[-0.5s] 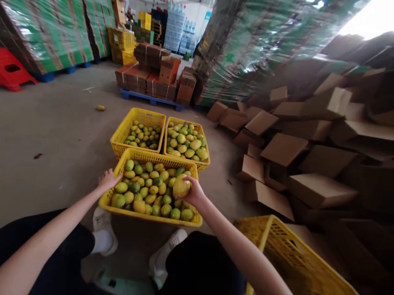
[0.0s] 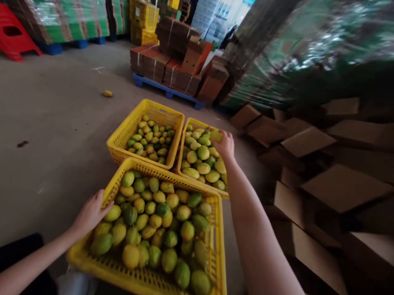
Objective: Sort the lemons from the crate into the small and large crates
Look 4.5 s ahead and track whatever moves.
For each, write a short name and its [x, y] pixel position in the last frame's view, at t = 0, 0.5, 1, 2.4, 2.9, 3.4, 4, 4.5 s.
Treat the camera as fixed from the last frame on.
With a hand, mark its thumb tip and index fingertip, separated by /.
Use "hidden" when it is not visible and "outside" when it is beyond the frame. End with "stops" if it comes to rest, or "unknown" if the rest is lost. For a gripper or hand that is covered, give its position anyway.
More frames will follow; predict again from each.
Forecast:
large yellow lemon: [216, 136] [219, 150] [222, 165] stops
bumpy dark green lemon: hidden hidden hidden [220, 281] [263, 283] [246, 275] [226, 274] [238, 247]
large ridged yellow-green lemon: hidden hidden hidden hidden hidden [165, 205] [167, 222] [180, 218]
left hand: [113, 202]/[107, 200] [112, 200]/[109, 198] [112, 205]/[117, 186] [143, 228]/[141, 222] [153, 225]/[147, 219] [165, 220]/[163, 195] [175, 267]/[169, 205] [198, 269]/[181, 192]
right hand: [212, 143]/[216, 136] [209, 149]/[208, 147] [185, 236]/[182, 222] [231, 257]/[217, 260] [282, 266]/[259, 259] [251, 266]/[248, 252] outside/[224, 247] [291, 261]/[229, 221]

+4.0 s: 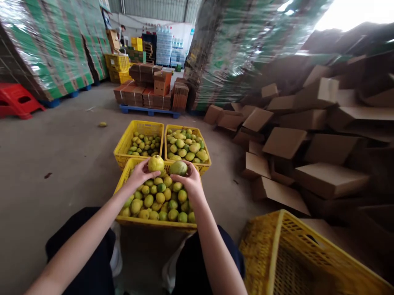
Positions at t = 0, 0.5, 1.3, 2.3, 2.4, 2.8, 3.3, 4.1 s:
bumpy dark green lemon: [179, 168] [175, 152] [166, 149] [173, 155] [172, 155] [169, 155] [160, 152] [135, 157]
large ridged yellow-green lemon: [156, 164] [154, 149] [146, 148] [146, 155] [145, 154] [142, 160] [149, 162] [164, 161]
left hand: [161, 173]/[157, 161] [161, 157]/[154, 144] [154, 152]/[148, 141] [144, 147]/[149, 146] [142, 145]/[147, 146] [141, 145]/[144, 149] [144, 147]/[156, 149] [118, 145]/[136, 149]
right hand: [170, 175]/[179, 163] [183, 145]/[173, 148] [158, 157]/[172, 142] [178, 147]/[167, 157] [178, 146]/[167, 158] [172, 147]/[163, 155] [157, 152]/[158, 143] [171, 152]/[160, 153]

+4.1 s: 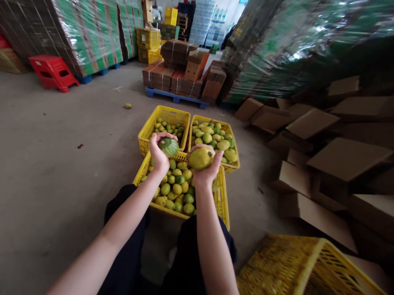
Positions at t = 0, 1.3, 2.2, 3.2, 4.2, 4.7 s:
bumpy dark green lemon: [169, 147] [177, 149] [184, 147] [182, 142] [177, 139] [173, 144]
large ridged yellow-green lemon: [201, 157] [202, 152] [206, 153] [207, 143] [202, 149] [203, 152]
left hand: [153, 131]/[170, 138] [170, 140]/[178, 139] [176, 139]/[188, 140] [181, 154]/[186, 127] [170, 130]/[183, 131] [169, 131]/[179, 135]
right hand: [213, 149]/[196, 147] [211, 147]/[202, 144] [215, 146]/[202, 145] [198, 158]/[212, 136] [206, 145]/[205, 142] [207, 142]/[205, 143]

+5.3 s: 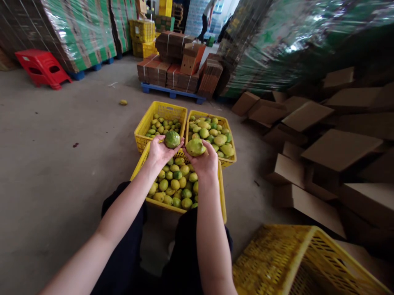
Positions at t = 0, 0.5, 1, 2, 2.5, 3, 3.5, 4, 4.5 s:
bumpy dark green lemon: [172, 139] [170, 137] [175, 132] [181, 139] [182, 139] [179, 133] [181, 140] stops
large ridged yellow-green lemon: [196, 147] [201, 146] [206, 140] [201, 142] [203, 144] [199, 141] [200, 145] [204, 141] [202, 141]
left hand: [166, 134]/[174, 131] [164, 134]/[178, 133] [183, 140]/[174, 126] [187, 149]/[181, 131] [187, 150]/[181, 130] [180, 140]/[178, 127] [175, 129]/[183, 139] [181, 145]/[177, 127] [183, 150]/[179, 129]
right hand: [201, 141]/[200, 139] [209, 140]/[197, 142] [193, 145]/[217, 132] [192, 150]/[206, 135] [192, 154]/[205, 136] [191, 152]/[203, 135] [211, 140]/[195, 143] [201, 147]/[211, 138] [195, 151]/[210, 137]

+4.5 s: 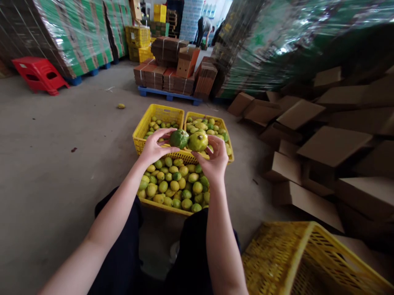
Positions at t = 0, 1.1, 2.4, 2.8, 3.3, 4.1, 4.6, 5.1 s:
bumpy dark green lemon: [179, 139] [178, 136] [176, 139] [177, 142] [169, 139] [176, 142] [179, 199] hidden
large ridged yellow-green lemon: [198, 141] [197, 137] [194, 140] [193, 144] [198, 149] [196, 148] [214, 161] [218, 165]
left hand: [180, 150]/[176, 131] [173, 133]/[175, 132] [173, 134]/[176, 136] [180, 138]/[180, 138] [162, 130]/[180, 143] [183, 149]/[178, 135] [187, 210]/[181, 202] [171, 151]/[170, 151]
right hand: [192, 151]/[205, 138] [201, 142]/[203, 131] [202, 139]/[196, 134] [193, 142]/[188, 142] [204, 145]/[188, 144] [186, 158]/[200, 143] [210, 157]/[216, 156] [214, 162]/[219, 161]

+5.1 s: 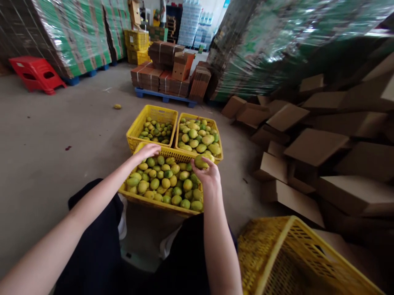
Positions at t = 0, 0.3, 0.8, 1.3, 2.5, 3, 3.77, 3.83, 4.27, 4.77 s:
large ridged yellow-green lemon: [204, 161] [196, 174] [206, 133] hidden hidden hidden hidden hidden hidden hidden
small green lemon: hidden hidden hidden hidden [155, 149] [152, 149] [153, 146] [152, 142] [165, 141] [168, 135]
oblong deep yellow lemon: hidden hidden hidden hidden hidden hidden hidden [175, 156] [183, 148] [185, 136]
left hand: [161, 147]/[160, 147] [158, 182]/[158, 177] [154, 167]/[153, 164] [157, 164]/[154, 162] [156, 156]/[156, 146] [152, 155]/[151, 146] [157, 153]/[155, 143] [159, 149]/[156, 140] [171, 146]/[168, 137] [173, 134]/[171, 128]
right hand: [200, 158]/[205, 157] [193, 172]/[199, 171] [203, 132]/[207, 132] unknown

